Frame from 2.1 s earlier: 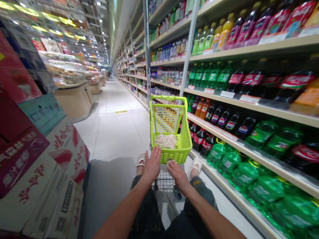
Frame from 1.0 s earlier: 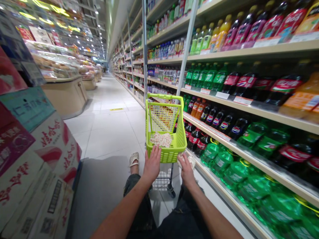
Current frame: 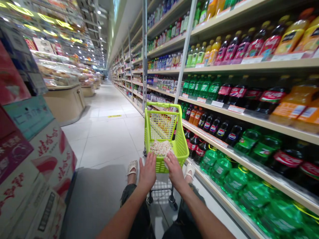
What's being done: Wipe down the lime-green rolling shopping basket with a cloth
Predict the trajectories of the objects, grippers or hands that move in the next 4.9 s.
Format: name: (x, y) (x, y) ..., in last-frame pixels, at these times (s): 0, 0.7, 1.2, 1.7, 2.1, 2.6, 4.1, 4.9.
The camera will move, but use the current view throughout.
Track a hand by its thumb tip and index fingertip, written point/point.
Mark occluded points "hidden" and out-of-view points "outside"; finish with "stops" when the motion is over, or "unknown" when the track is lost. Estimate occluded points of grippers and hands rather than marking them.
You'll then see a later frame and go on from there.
small white cloth: (167, 157) (187, 153) (186, 154) (180, 154) (174, 156) (181, 154) (165, 159) (174, 157)
left hand: (150, 167)/(156, 155) (152, 169)/(156, 155) (156, 170)/(159, 156) (156, 171)/(158, 156) (150, 170)/(153, 156) (150, 170)/(154, 154) (162, 164)/(164, 162) (170, 161)/(175, 157)
right hand: (172, 164)/(165, 158) (189, 161)/(182, 152) (188, 161)/(181, 152) (181, 163)/(174, 154) (177, 163)/(170, 155) (183, 163)/(177, 154) (182, 163)/(182, 152) (181, 167)/(180, 153)

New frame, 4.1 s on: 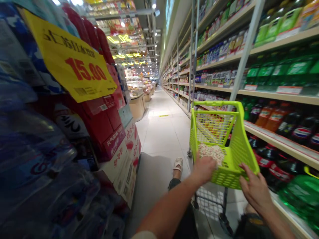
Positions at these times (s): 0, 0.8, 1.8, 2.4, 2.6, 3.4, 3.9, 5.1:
lime-green rolling shopping basket: (219, 146) (221, 140) (215, 138) (203, 138) (199, 139) (192, 142) stops
small white cloth: (213, 163) (226, 164) (230, 168) (226, 157) (203, 142) (186, 137) (194, 140) (188, 135)
left hand: (211, 167)/(213, 166) (221, 167)/(228, 164) (226, 170)/(231, 169) (220, 159)/(229, 157) (200, 146)/(207, 143) (181, 138)/(188, 136) (188, 141)/(195, 140) (186, 139)/(190, 134)
right hand: (239, 175)/(240, 162) (238, 180)/(236, 162) (250, 170)/(250, 161) (236, 173)/(231, 166) (243, 174)/(236, 166) (234, 167)/(233, 158) (238, 167)/(236, 158) (242, 170)/(241, 159)

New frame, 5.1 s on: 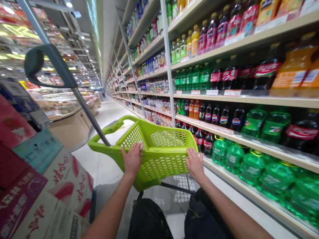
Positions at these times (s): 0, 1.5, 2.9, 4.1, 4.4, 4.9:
lime-green rolling shopping basket: (149, 151) (149, 150) (154, 150) (155, 155) (156, 154) (156, 152)
small white cloth: (141, 147) (187, 148) (174, 149) (108, 134) (132, 173) (141, 177)
left hand: (140, 151)/(142, 144) (153, 158)/(149, 147) (160, 162)/(158, 149) (109, 161)/(116, 145) (110, 161)/(117, 145) (112, 160)/(118, 144)
right hand: (188, 158)/(185, 150) (191, 154)/(185, 148) (178, 157)/(174, 149) (115, 140)/(105, 140) (136, 182)/(131, 182) (141, 181)/(137, 178)

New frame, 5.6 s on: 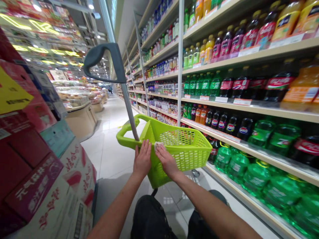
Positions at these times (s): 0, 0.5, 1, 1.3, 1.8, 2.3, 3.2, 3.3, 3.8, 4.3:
small white cloth: (158, 147) (171, 159) (181, 164) (185, 155) (193, 160) (197, 161) (208, 161) (209, 152) (194, 146) (186, 148)
left hand: (147, 156)/(151, 144) (160, 155)/(165, 145) (169, 157)/(173, 148) (174, 157)/(179, 148) (179, 158)/(184, 149) (182, 159)/(188, 150) (178, 157)/(182, 148) (176, 157)/(179, 147) (175, 161)/(179, 152) (167, 163)/(171, 153)
right hand: (161, 159)/(155, 154) (174, 165)/(168, 160) (185, 170)/(177, 164) (190, 164)/(182, 157) (198, 168)/(189, 159) (202, 168)/(193, 159) (211, 164)/(204, 157) (212, 160)/(206, 151) (199, 159)/(193, 150) (192, 160)/(184, 152)

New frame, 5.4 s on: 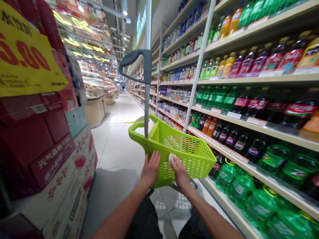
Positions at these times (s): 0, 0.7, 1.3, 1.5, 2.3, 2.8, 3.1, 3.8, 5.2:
small white cloth: (171, 159) (159, 156) (146, 162) (146, 137) (143, 106) (141, 87) (139, 116) (172, 143) hidden
left hand: (155, 167)/(160, 155) (142, 169)/(148, 155) (131, 168)/(136, 152) (131, 157)/(133, 142) (125, 143)/(128, 130) (129, 143)/(136, 131) (135, 146)/(142, 134) (142, 148)/(147, 136) (166, 152)/(166, 144)
right hand: (176, 169)/(169, 160) (163, 165)/(155, 158) (150, 167)/(143, 162) (149, 152)/(143, 145) unknown

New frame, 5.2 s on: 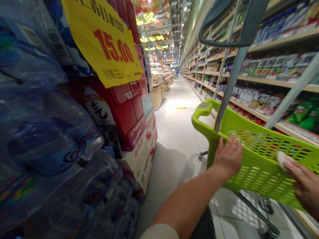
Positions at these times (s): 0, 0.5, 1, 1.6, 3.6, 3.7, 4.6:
lime-green rolling shopping basket: (259, 156) (244, 147) (242, 143) (243, 143) (240, 143) stops
small white cloth: hidden hidden hidden (307, 165) hidden outside (292, 181)
left hand: (239, 156)/(240, 144) (238, 153)/(241, 143) (231, 148)/(236, 138) (233, 148)/(239, 138) unknown

